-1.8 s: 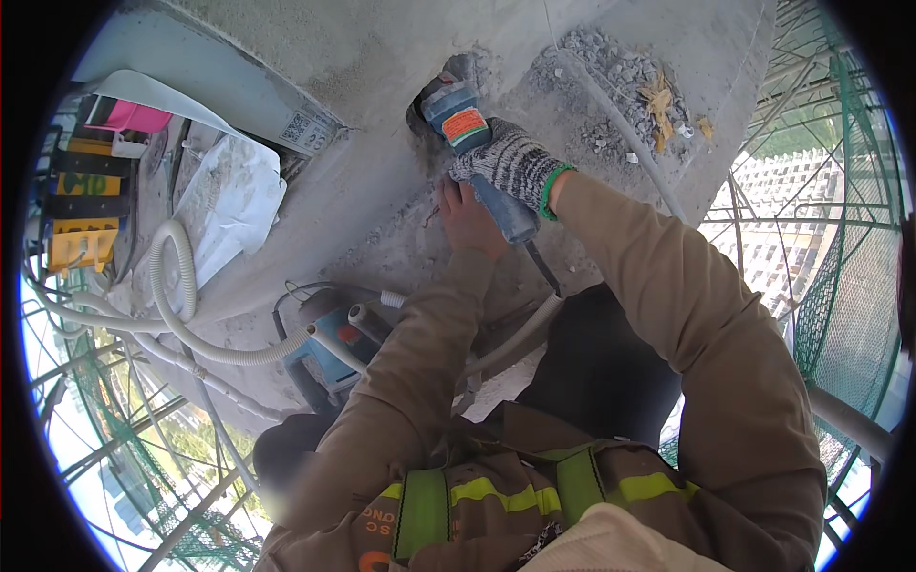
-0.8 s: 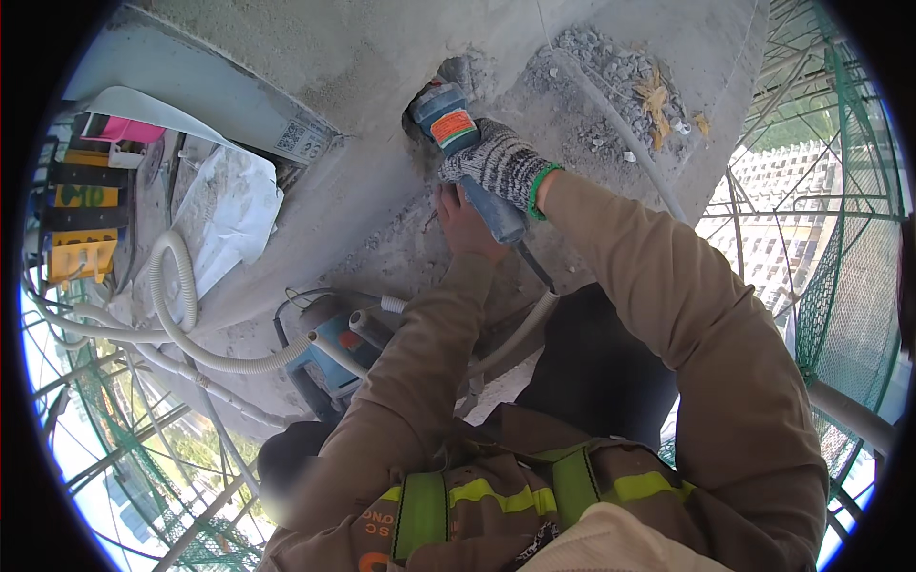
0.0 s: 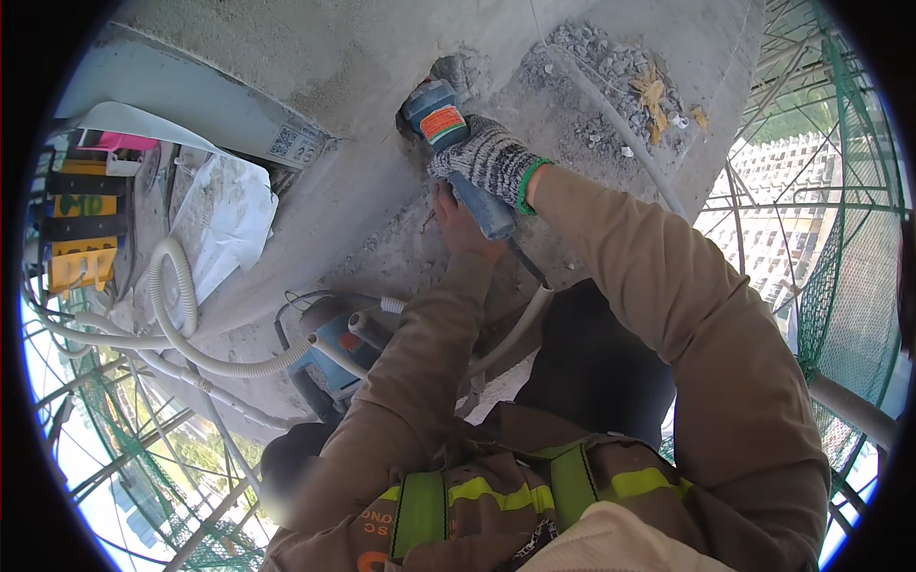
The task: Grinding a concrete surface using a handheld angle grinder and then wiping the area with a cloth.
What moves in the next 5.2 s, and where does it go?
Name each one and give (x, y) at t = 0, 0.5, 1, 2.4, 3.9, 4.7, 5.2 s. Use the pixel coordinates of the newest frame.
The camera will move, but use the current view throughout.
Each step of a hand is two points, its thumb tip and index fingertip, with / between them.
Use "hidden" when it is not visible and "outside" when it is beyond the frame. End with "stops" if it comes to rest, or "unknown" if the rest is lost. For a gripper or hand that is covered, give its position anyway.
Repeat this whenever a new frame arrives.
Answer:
blue angle grinder: (455, 147) (453, 145) (451, 142) (565, 176) (550, 174) hidden hidden
left hand: (506, 210)/(486, 171) (506, 210)/(482, 169) (509, 216)/(483, 170) (487, 251)/(469, 208) (590, 256)/(586, 243) (537, 234)/(520, 231) (470, 175)/(445, 144)
right hand: (432, 166)/(450, 146) (432, 167)/(445, 142) (432, 165)/(448, 140) (557, 201)/(540, 168) (560, 181)/(531, 186) unknown

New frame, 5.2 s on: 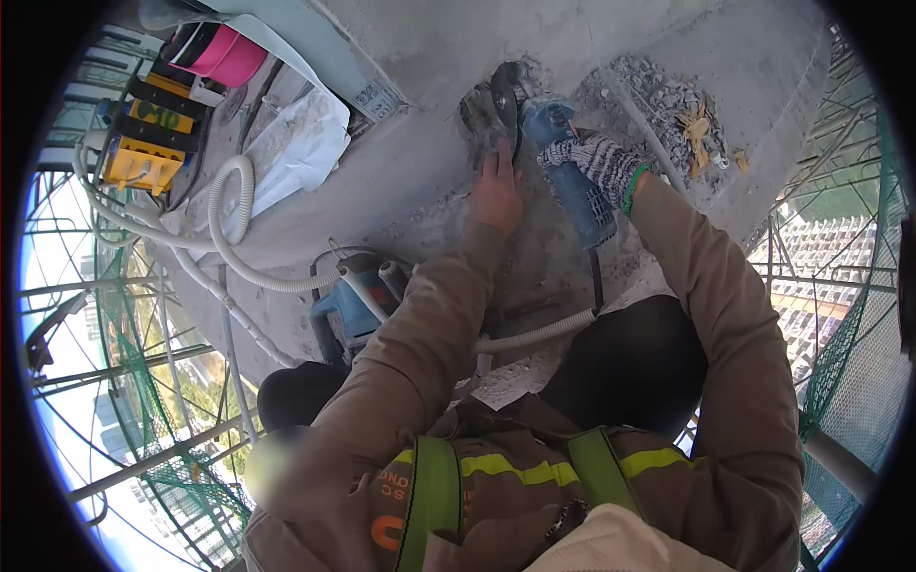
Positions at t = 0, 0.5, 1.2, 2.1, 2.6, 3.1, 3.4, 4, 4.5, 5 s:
blue angle grinder: hidden hidden hidden (533, 152) (532, 150) (530, 150) (529, 148) (526, 146) (524, 144) (565, 189)
left hand: (519, 175)/(502, 143) (518, 179)/(513, 146) (524, 190)/(512, 174) (523, 191)/(513, 174) (524, 194)/(514, 174) (523, 196)/(514, 178) (523, 197)/(515, 180) (522, 202)/(515, 182) (520, 204)/(514, 184) (522, 207)/(512, 174)

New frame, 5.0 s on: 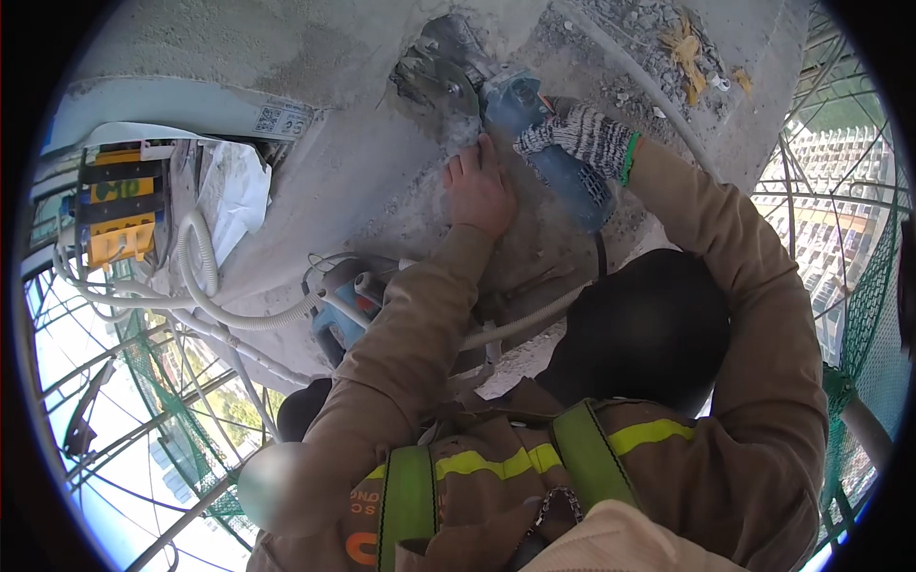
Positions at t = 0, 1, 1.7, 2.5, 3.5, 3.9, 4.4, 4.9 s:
blue angle grinder: (544, 144) (561, 159) (553, 162) (562, 160) (584, 145) (586, 147) (574, 125) (547, 109)
thin black cable: (475, 103) (486, 103) (486, 103) (486, 103) (454, 71) (459, 72) (451, 83) (447, 91)
left hand: (502, 172)/(483, 138) (580, 255)/(558, 230) (596, 242)/(568, 211) (611, 232)/(574, 211) (484, 123)/(480, 86) (481, 121)/(465, 81) (472, 140)/(456, 105) (471, 144)/(450, 115)
right hand: (513, 140)/(519, 136) (561, 161)/(545, 149) (562, 168)/(549, 154) (568, 162)/(553, 127) (578, 161)/(574, 140) (579, 163)/(574, 141) (567, 130)/(563, 103) (526, 114)/(529, 90)

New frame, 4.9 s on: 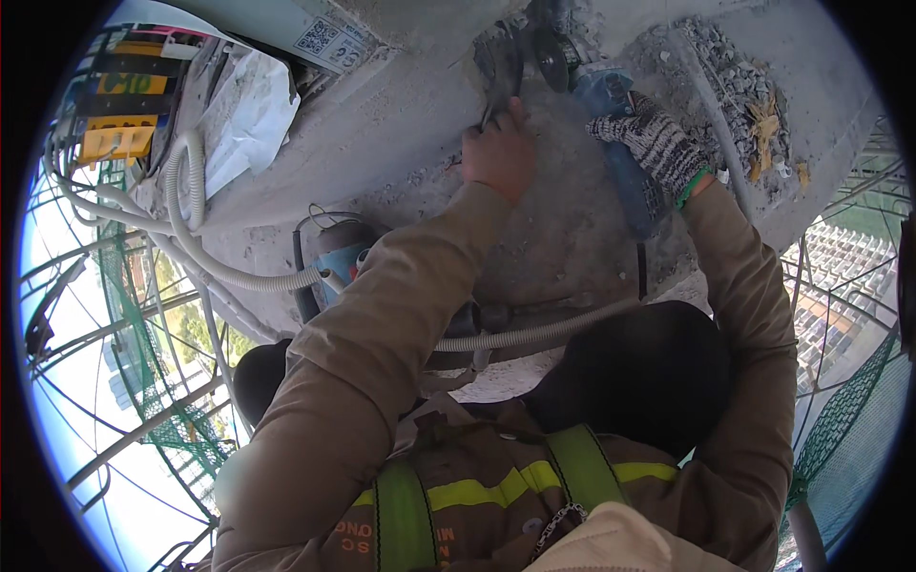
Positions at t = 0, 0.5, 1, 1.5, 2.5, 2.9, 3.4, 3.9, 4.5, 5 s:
blue angle grinder: (615, 132) (647, 166) (647, 165) (639, 182) (577, 130) (586, 138) (553, 107) (551, 99) (548, 94) (547, 91)
thin black cable: (517, 74) (524, 73) (526, 73) (522, 76) (509, 100) hidden hidden hidden (502, 106) (504, 105)
left hand: (522, 138)/(510, 100) (516, 151)/(512, 108) (516, 145)/(514, 107) (511, 151)/(510, 114) (498, 162)/(493, 121) (506, 162)/(501, 125) (508, 157)/(503, 120) (497, 159)/(493, 118) stops
right hand: (595, 129)/(603, 105) (659, 183)/(635, 151) (637, 189)/(630, 157) (631, 219)/(622, 175) (583, 170)/(601, 128) (594, 178)/(613, 137) (563, 152)/(588, 116) (559, 141)/(574, 107) (556, 128)/(570, 96) (551, 127)/(568, 104)

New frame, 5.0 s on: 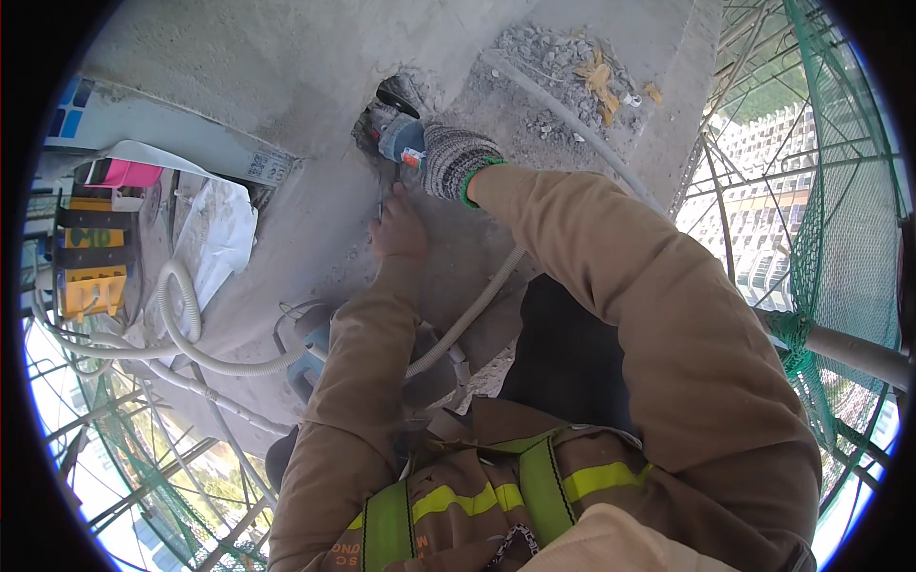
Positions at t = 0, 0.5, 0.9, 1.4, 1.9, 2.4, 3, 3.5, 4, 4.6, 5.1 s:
blue angle grinder: (418, 146) (416, 145) (411, 141) (413, 143) (412, 143) (411, 140) (491, 185) (507, 185) (499, 175) (437, 152) (434, 145)
thin black cable: (395, 172) (396, 172) (396, 170) (397, 172) (397, 171) (397, 171) (399, 147) (397, 151) (395, 150) (389, 163) (388, 160)
left hand: (408, 216)/(393, 185) (407, 215)/(393, 184) (407, 216)/(392, 186) (407, 215)/(393, 185) (408, 215)/(394, 186) (408, 215)/(394, 186) (408, 214)/(396, 184) (396, 233)/(387, 189) (391, 231)/(382, 190) (396, 232)/(383, 197) (399, 231)/(385, 198)
right hand: (431, 171)/(438, 148) (432, 169)/(436, 144) (423, 165)/(432, 137) (424, 169)/(433, 144) (424, 166)/(432, 138) (423, 163)/(434, 142) (502, 215)/(502, 171) (516, 212)/(515, 164) (510, 194)/(510, 158) (457, 175)/(460, 151) (453, 166)/(455, 144)

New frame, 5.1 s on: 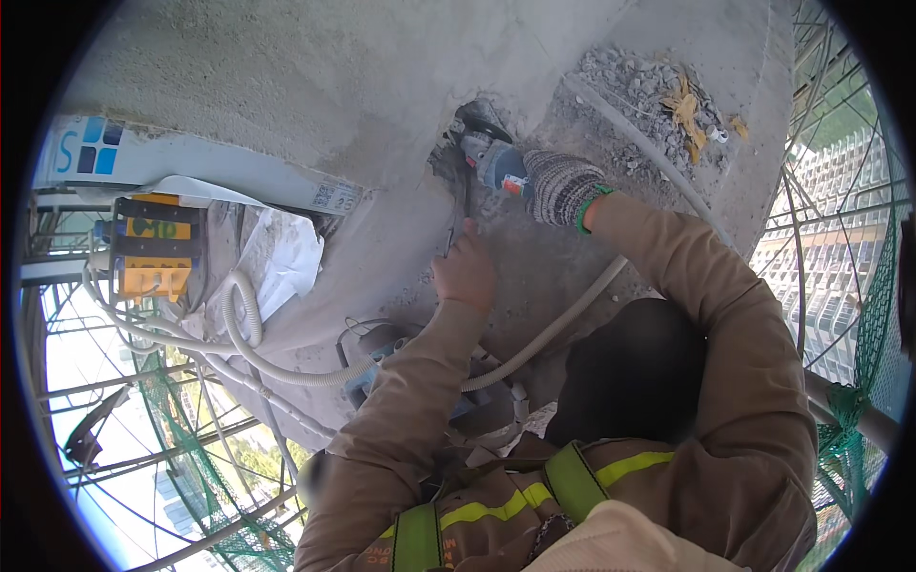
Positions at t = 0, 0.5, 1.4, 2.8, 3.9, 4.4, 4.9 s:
blue angle grinder: (515, 173) (517, 172) (510, 177) (578, 240) (585, 231) (573, 208) (581, 217)
thin black cable: (467, 186) (467, 189) (465, 193) (501, 186) (503, 185) (495, 169) (495, 166)
left hand: (474, 258)/(462, 222) (478, 259)/(465, 225) (481, 266)/(465, 227) (493, 276)/(491, 232) (551, 290)/(545, 263) (520, 239)/(506, 197) (526, 238)/(505, 194)
right hand: (534, 198)/(538, 173) (536, 194)/(536, 168) (527, 198)/(528, 173) (584, 279)/(568, 237) (587, 261)/(574, 235) (574, 216)/(557, 200) (591, 242)/(568, 221)

